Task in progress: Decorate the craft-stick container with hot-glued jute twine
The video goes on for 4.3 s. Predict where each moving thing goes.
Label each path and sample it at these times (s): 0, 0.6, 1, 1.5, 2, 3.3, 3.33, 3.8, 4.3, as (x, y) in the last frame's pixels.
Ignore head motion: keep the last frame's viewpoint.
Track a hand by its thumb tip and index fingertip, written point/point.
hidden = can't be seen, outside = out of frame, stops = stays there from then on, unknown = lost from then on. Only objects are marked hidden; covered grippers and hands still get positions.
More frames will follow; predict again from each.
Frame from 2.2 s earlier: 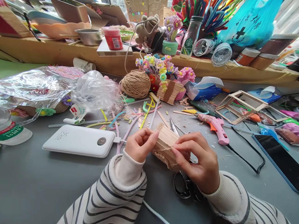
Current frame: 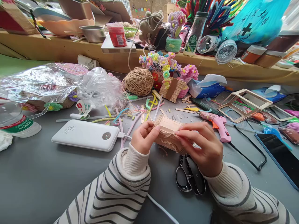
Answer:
right hand: (182, 136)/(177, 135) (180, 137)/(176, 135) (179, 138)/(176, 136) (178, 139)/(173, 137) (176, 138)/(175, 134) (176, 138)/(173, 134) (176, 138)/(173, 134) (173, 145)/(168, 134) (176, 144)/(169, 134)

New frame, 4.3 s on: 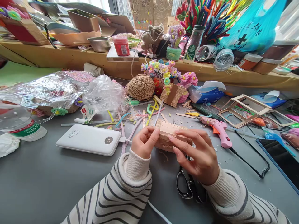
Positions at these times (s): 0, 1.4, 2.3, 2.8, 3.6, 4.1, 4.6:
craft-stick container: (170, 136) (168, 133) (167, 132) (167, 132) (166, 141) (162, 153) (174, 156)
left hand: (163, 129)/(159, 134) (162, 130)/(157, 129) (161, 130)/(156, 127) (161, 131)/(156, 129) (161, 132)/(156, 132) (166, 141)/(161, 137) (184, 143)/(174, 143)
right hand: (177, 149)/(170, 139) (168, 151)/(167, 132) (170, 150)/(167, 135) (172, 149)/(170, 135) (176, 155)/(168, 146) (176, 167)/(166, 157) (184, 136)/(181, 130)

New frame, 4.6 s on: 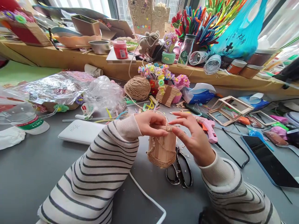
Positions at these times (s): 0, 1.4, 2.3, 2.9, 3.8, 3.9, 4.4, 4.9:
short piece of jute twine: hidden hidden hidden (178, 132) (170, 131) stops
left hand: (170, 134)/(163, 136) (170, 139)/(156, 119) (174, 144)/(158, 120) (171, 136)/(156, 120) (164, 130)/(151, 119) (166, 132)/(151, 119) (169, 141)/(152, 119) (168, 142)/(151, 119)
right hand: (172, 129)/(170, 125) (175, 127)/(173, 129) (175, 127)/(175, 127) (180, 123)/(180, 124) (176, 123)/(176, 124) (176, 124)/(176, 124) (174, 125)/(175, 126) (173, 125)/(173, 126)

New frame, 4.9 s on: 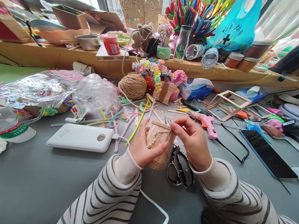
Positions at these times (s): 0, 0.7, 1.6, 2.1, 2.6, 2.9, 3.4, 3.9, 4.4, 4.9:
craft-stick container: (159, 146) (159, 144) (163, 164) (157, 141) stops
pink hot glue gun: (206, 122) (206, 122) (206, 122) (204, 119) (207, 121) (208, 115) (208, 111) (196, 111) (192, 113) (192, 113)
short piece of jute twine: (168, 133) (162, 129) (163, 122) (167, 120) (167, 120) hidden hidden hidden hidden hidden
left hand: (167, 143)/(148, 118) (167, 143)/(148, 119) (153, 181)/(171, 132) (161, 138)/(155, 120) (159, 137)/(153, 120) (157, 135)/(153, 121) (157, 131)/(153, 121) (156, 131)/(154, 121) (157, 131)/(156, 122) (157, 131)/(157, 121)
right hand: (172, 124)/(172, 126) (160, 116)/(161, 118) (159, 117)/(159, 120) (196, 116)/(203, 121) (203, 123)/(208, 125) (206, 121)/(211, 120) (205, 120)/(214, 113) (194, 121)/(205, 107) (191, 122)/(202, 110) (192, 122)/(202, 110)

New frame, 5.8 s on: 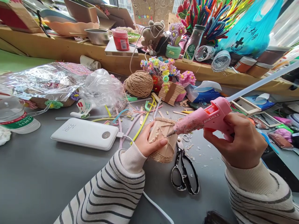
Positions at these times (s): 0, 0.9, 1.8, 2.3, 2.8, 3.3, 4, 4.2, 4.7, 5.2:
pink hot glue gun: (208, 116) (210, 117) (213, 115) (215, 114) (217, 114) (221, 116) (217, 126) (214, 131) (211, 135) (216, 129)
right hand: (206, 125)/(218, 115) (206, 125)/(222, 114) (209, 124)/(222, 118) (212, 125)/(223, 116) (212, 124)/(222, 115) (211, 125)/(226, 122) (209, 132)/(221, 128) (208, 132)/(221, 132) (209, 133)/(220, 136) (209, 130)/(221, 122)

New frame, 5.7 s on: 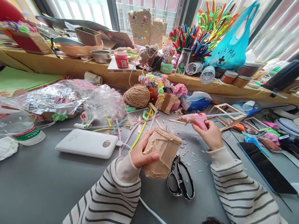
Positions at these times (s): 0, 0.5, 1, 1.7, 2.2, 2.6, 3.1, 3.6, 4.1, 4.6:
craft-stick container: (161, 154) (158, 161) (153, 171) (151, 167) (157, 158) (156, 156) (160, 153) (155, 158) (157, 158) (158, 157)
pink hot glue gun: (197, 120) (181, 126) (177, 123) (181, 124) stops
short piece of jute twine: hidden hidden hidden (197, 127) (198, 120) (179, 129) (178, 126) (169, 148) (166, 152) (166, 153)
right hand: (193, 124)/(202, 124) (179, 130)/(185, 129) (177, 123)/(175, 119) (201, 124)/(198, 133) (195, 127)/(195, 130) (177, 134)/(175, 137) (174, 132)/(172, 135) (179, 149)/(173, 147) (179, 152)/(175, 150) (177, 154)/(175, 152)

